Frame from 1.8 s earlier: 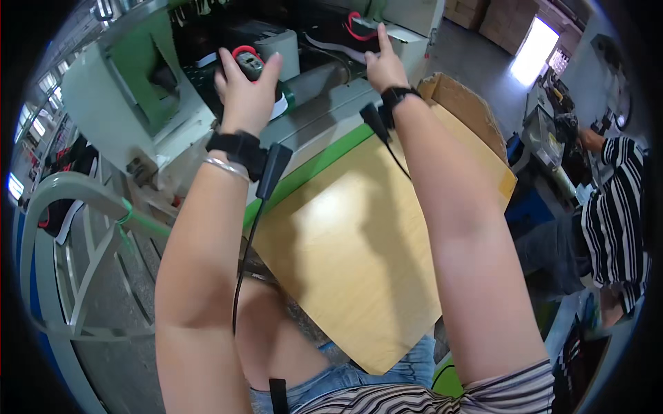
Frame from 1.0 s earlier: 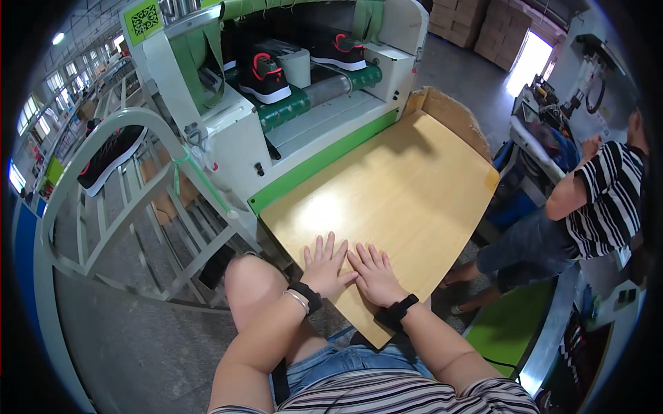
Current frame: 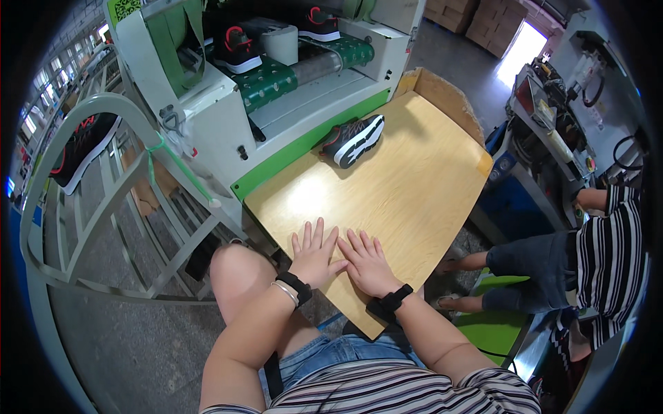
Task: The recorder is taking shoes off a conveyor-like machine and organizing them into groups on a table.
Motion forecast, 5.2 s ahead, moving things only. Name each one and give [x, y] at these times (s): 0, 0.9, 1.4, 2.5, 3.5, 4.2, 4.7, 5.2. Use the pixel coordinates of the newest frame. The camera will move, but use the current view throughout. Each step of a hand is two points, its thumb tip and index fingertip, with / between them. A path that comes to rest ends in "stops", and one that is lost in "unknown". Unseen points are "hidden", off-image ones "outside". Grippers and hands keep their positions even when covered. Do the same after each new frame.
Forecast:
black sneaker with red trim: [352, 141] [352, 141] [349, 137] [310, 204] [310, 202] [286, 203] stops
black sneaker with red trim: hidden hidden hidden [371, 142] [376, 176] [323, 207] [338, 207] [334, 197]

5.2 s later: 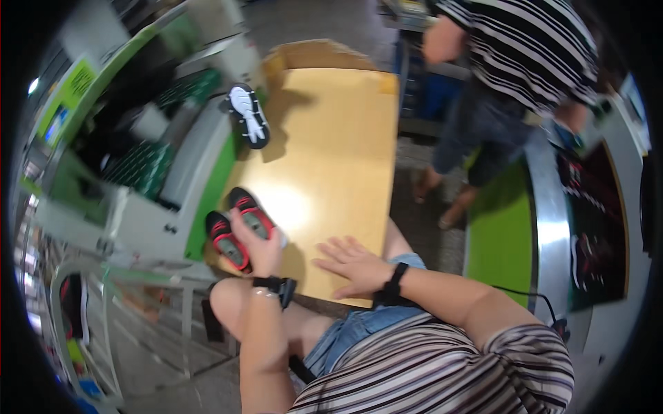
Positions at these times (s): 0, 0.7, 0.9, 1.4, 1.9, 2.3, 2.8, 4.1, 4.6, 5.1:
black sneaker with red trim: [252, 215] [247, 216] [245, 216] [245, 217] [245, 218] [241, 220] [241, 223] [228, 209] stops
black sneaker with red trim: [247, 115] [247, 115] [247, 115] [247, 115] [247, 115] [247, 115] [305, 174] [281, 205] [282, 206] [270, 200]
black sneaker with red trim: hidden hidden hidden hidden hidden hidden hidden [268, 122] [310, 157] [311, 157]

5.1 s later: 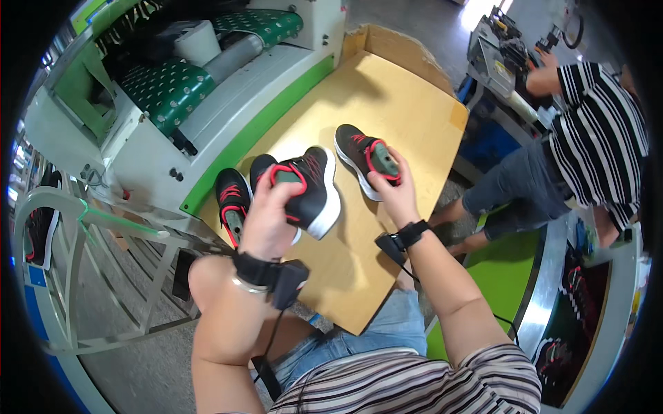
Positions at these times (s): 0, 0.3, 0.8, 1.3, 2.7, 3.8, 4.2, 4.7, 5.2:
black sneaker with red trim: [263, 176] [263, 176] [263, 176] [267, 191] [179, 73] [145, 78] stops
black sneaker with red trim: [308, 189] [183, 73] [133, 63] [133, 63] [133, 63] [133, 63] [133, 63] hidden hidden
black sneaker with red trim: [367, 160] [314, 24] [240, 13] [240, 13] [240, 13] [240, 13] hidden hidden hidden
black sneaker with red trim: hidden hidden [387, 113] [405, 146] [360, 117] [216, 11] stops
black sneaker with red trim: hidden hidden hidden hidden hidden hidden [378, 83] [378, 83] [338, 109]
left hand: [299, 185]/[284, 160] [191, 74]/[149, 70] [276, 176]/[230, 141] [295, 219]/[261, 185] [207, 61]/[165, 44] [258, 220]/[231, 195] [257, 220]/[217, 199] [256, 229]/[217, 205] [256, 232]/[222, 205]
right hand: [371, 172]/[390, 148] [325, 36]/[347, 20] [298, 103]/[300, 75] [393, 159]/[414, 140] [390, 136]/[405, 119] [336, 290]/[326, 257] [336, 290]/[326, 255] [301, 183]/[297, 150] [342, 119]/[368, 98]

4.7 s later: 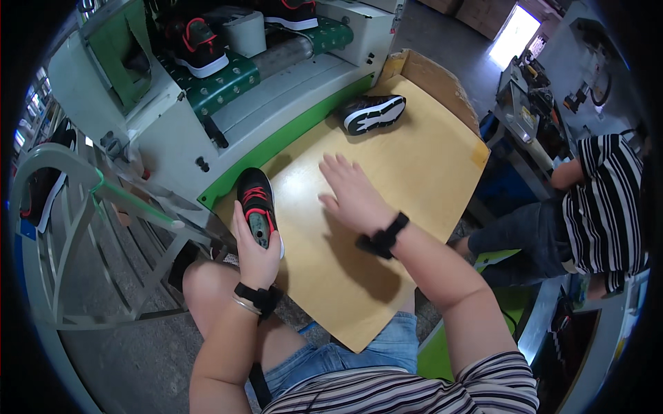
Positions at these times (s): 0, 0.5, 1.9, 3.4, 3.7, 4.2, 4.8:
black sneaker with red trim: [373, 114] [382, 131] [314, 207] [311, 192] [305, 199] [200, 54] [182, 49]
black sneaker with red trim: hidden hidden hidden [404, 145] [369, 146] [339, 182] [297, 8]
left hand: [272, 234]/[236, 202] [273, 237]/[241, 204] [304, 223]/[287, 186] [311, 230]/[293, 193] [297, 216]/[278, 184] [228, 48]/[184, 44] [284, 251]/[245, 206]
right hand: [325, 196]/[327, 162] [373, 139]/[401, 123] [334, 311]/[332, 279] [396, 138]/[420, 135] [369, 157]/[370, 135] [356, 203]/[369, 172] [314, 45]/[308, 22]

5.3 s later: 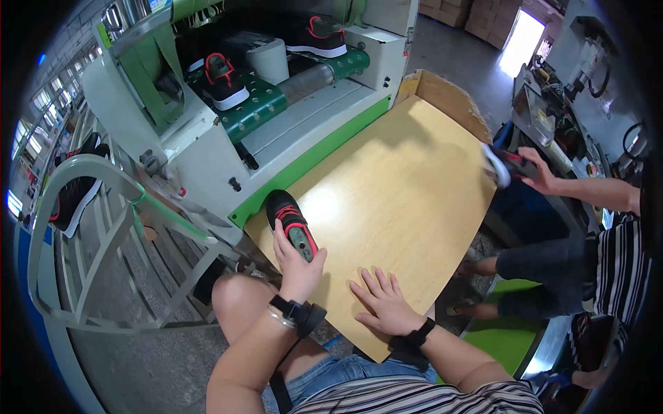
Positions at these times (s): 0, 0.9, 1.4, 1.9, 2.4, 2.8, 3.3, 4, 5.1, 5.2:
black sneaker with red trim: [291, 226] [295, 226] [296, 224] [263, 100] [241, 74] stops
black sneaker with red trim: [508, 166] [377, 147] [404, 167] [374, 56] [304, 30] stops
black sneaker with red trim: hidden hidden hidden hidden hidden [363, 184] [363, 184] [363, 184] [342, 225] [323, 223]
left hand: [320, 252]/[277, 221] [323, 251]/[279, 222] [323, 250]/[284, 216] [277, 106]/[219, 84] [321, 199]/[280, 152] [335, 280]/[319, 247] [332, 276]/[313, 244] [333, 276]/[317, 241] [302, 215]/[294, 185] [289, 216]/[276, 190]
right hand: [357, 317]/[352, 283] [366, 173]/[375, 145] [385, 164]/[423, 156] [383, 61]/[399, 40] [342, 257]/[334, 222] [343, 316]/[335, 286] [340, 311]/[333, 283] [364, 250]/[368, 214] [356, 290]/[363, 260] [359, 290]/[364, 260]

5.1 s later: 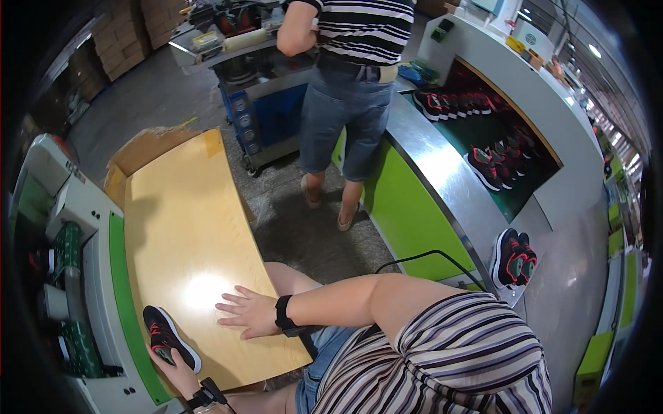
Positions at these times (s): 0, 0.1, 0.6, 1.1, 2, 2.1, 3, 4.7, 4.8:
black sneaker with red trim: [170, 338] [167, 350] [168, 357] [159, 364] [158, 363] [157, 361] [159, 359] [168, 364] [168, 364]
black sneaker with red trim: hidden hidden hidden [157, 268] [152, 286] [153, 296] [175, 328] [165, 338] [165, 340]
left hand: [169, 351]/[146, 345] [169, 360]/[148, 358] [176, 358]/[150, 358] [186, 356]/[153, 359] [184, 357]/[154, 360] [183, 356]/[154, 359] [182, 356]/[154, 358] [193, 337]/[165, 331] [193, 337]/[166, 331]
right hand: [244, 340]/[220, 321] [245, 338]/[221, 320] [247, 331]/[224, 314] [252, 328]/[228, 313] [171, 273]/[164, 253] [161, 280]/[154, 261] [164, 304]/[147, 272] [155, 300]/[137, 304] [160, 295]/[138, 295]

